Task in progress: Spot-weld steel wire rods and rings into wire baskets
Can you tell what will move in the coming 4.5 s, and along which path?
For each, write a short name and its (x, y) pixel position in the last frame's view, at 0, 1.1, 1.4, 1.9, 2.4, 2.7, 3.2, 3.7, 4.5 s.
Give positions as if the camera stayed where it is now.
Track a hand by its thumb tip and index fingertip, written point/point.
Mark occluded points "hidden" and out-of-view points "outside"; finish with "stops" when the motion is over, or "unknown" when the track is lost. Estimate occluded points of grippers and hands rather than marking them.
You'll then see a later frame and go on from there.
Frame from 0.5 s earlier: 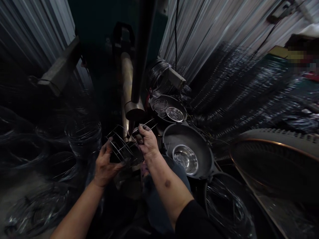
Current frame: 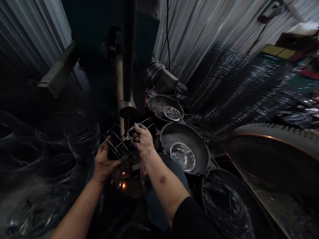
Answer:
steel wire basket: (122, 142) (119, 142) (119, 140) (119, 138) (119, 139) (129, 184) (132, 199) (133, 210) (130, 211)
right hand: (133, 123)/(137, 127) (135, 121)/(139, 127) (134, 119)/(138, 125) (134, 117)/(138, 123) (134, 118)/(137, 123) (134, 162)/(136, 159) (137, 190)/(139, 183) (134, 187)/(136, 190) (132, 184)/(128, 181)

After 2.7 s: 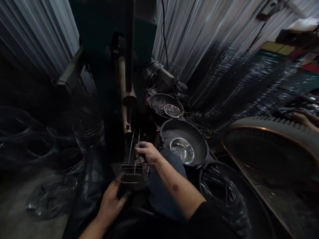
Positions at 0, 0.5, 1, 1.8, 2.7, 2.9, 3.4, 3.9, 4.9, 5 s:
steel wire basket: (132, 167) (134, 182) (135, 190) (132, 190) (128, 196) (121, 196) (134, 189) (131, 181) (135, 196) (136, 197)
left hand: (128, 188)/(126, 172) (133, 213)/(127, 192) (129, 218)/(129, 220) (120, 194)/(123, 185) (117, 206)/(121, 196) (109, 185)/(111, 175) (130, 179)/(132, 165) (140, 193)/(138, 174) (116, 166)/(123, 154) (118, 156)/(124, 145)
right hand: (136, 148)/(137, 146) (139, 172)/(141, 168) (136, 170)/(138, 174) (135, 168)/(131, 166) (136, 183)/(131, 173) (128, 196)/(125, 182) (147, 169)/(146, 153) (131, 170)/(130, 169) (137, 153)/(130, 150) (137, 146)/(131, 143)

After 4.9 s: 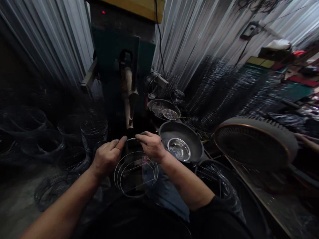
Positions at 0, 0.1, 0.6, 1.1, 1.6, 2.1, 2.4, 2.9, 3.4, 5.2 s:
steel wire basket: (136, 169) (136, 172) (139, 172) (137, 164) (138, 164) (140, 164) (139, 160) (137, 159) (136, 160) (127, 157)
left hand: (122, 147)/(127, 136) (123, 140)/(128, 132) (126, 127)/(127, 127) (125, 122)/(127, 122) (125, 122)/(126, 122) (125, 122)/(127, 123) (123, 122)/(122, 120) (124, 121)/(123, 121) unknown
right hand: (138, 138)/(132, 137) (138, 134)/(133, 133) (137, 125)/(135, 126) (136, 121)/(134, 121) (135, 121)/(134, 121) (134, 121)/(133, 121) (140, 121)/(139, 119) (143, 121)/(143, 121) (143, 121)/(144, 121) (179, 141)/(180, 142)

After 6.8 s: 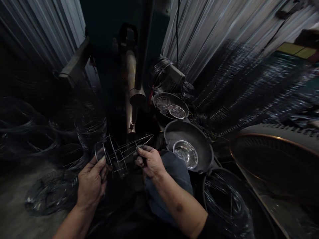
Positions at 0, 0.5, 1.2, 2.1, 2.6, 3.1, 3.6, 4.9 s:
steel wire basket: (119, 154) (114, 139) (114, 142) (111, 151) (121, 184) (128, 176) (121, 164) (116, 156)
small bent wire piece: (137, 146) (132, 128) (132, 127) (131, 127) hidden hidden hidden hidden
small bent wire piece: hidden hidden hidden hidden hidden hidden (193, 156) (162, 150)
left hand: (109, 157)/(105, 153) (106, 138)/(105, 135) (106, 136)/(104, 137) (101, 151)/(106, 146) (107, 215)/(111, 201) (122, 213)/(127, 196) (117, 169)/(111, 158) (106, 160)/(103, 154)
right hand: (137, 148)/(138, 149) (134, 131)/(135, 132) (120, 146)/(122, 143) (120, 160)/(121, 159) (163, 143)/(163, 142) unknown

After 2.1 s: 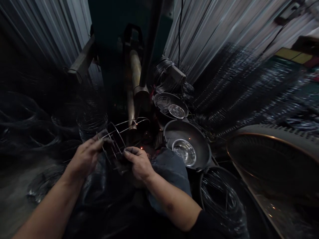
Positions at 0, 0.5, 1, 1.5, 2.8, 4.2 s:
steel wire basket: (116, 144) (122, 177) (129, 170) (124, 157) (118, 150) (116, 133)
small bent wire piece: hidden hidden hidden (191, 154) (163, 146) (135, 123)
left hand: (106, 143)/(110, 139) (110, 204)/(113, 192) (123, 203)/(128, 189) (120, 161)/(114, 152) (110, 153)/(106, 148) (107, 133)/(105, 128)
right hand: (124, 152)/(124, 152) (164, 140)/(163, 140) unknown

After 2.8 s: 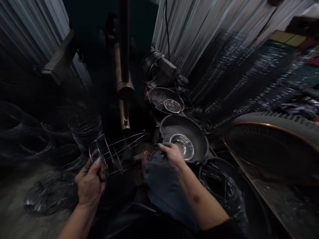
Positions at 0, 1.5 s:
steel wire basket: (111, 153) (105, 136)
small bent wire piece: (158, 144) (126, 124)
left hand: (101, 157)/(98, 152) (96, 136)/(94, 132)
right hand: (159, 144)/(160, 148) (126, 126)/(129, 127)

